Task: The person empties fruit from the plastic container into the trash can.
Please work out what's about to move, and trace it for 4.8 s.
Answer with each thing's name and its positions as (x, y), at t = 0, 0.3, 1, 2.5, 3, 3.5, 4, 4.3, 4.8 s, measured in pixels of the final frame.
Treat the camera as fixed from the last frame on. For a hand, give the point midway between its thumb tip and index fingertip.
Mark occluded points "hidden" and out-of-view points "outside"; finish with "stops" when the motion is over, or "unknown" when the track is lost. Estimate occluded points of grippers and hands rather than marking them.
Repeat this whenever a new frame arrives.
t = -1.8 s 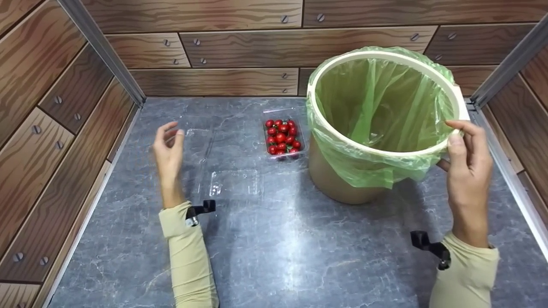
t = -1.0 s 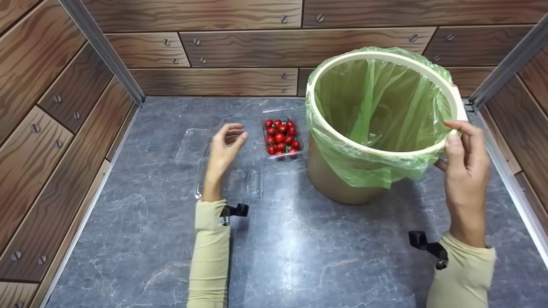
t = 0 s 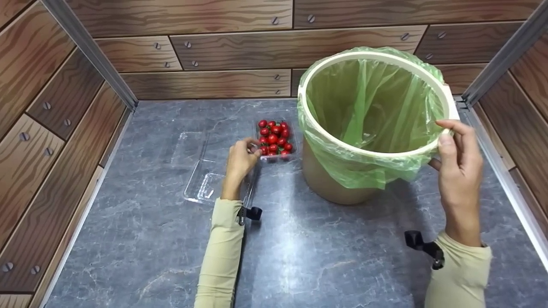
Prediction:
clear plastic fruit container: (274, 136) (268, 136) (254, 125) (247, 76) (266, 60) (285, 52) (310, 52) (321, 52) (333, 54)
red cherry tomatoes: (274, 139) (267, 139) (254, 129) (249, 85) (267, 70) (283, 65) (304, 63) (314, 62) (322, 64)
left hand: (268, 153) (259, 147) (245, 139) (228, 106) (241, 93) (259, 86) (282, 85) (292, 87) (301, 90)

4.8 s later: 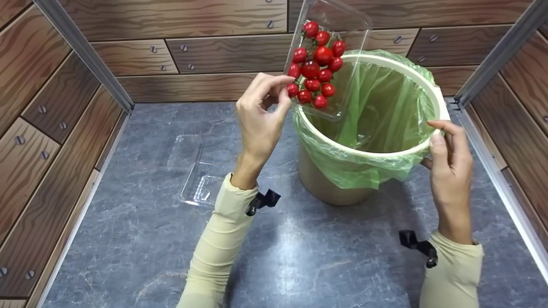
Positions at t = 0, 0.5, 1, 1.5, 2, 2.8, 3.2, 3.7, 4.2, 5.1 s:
clear plastic fruit container: (326, 56) (332, 56) (338, 59) (340, 61) (341, 61) (343, 61) (343, 58) (281, 50) (247, 83) (261, 142)
red cherry tomatoes: (315, 66) (319, 65) (325, 69) (327, 70) (332, 82) (323, 107) hidden hidden hidden hidden
left hand: (295, 92) (300, 96) (304, 99) (307, 101) (309, 103) (316, 107) (318, 108) (262, 100) (242, 125) (253, 146)

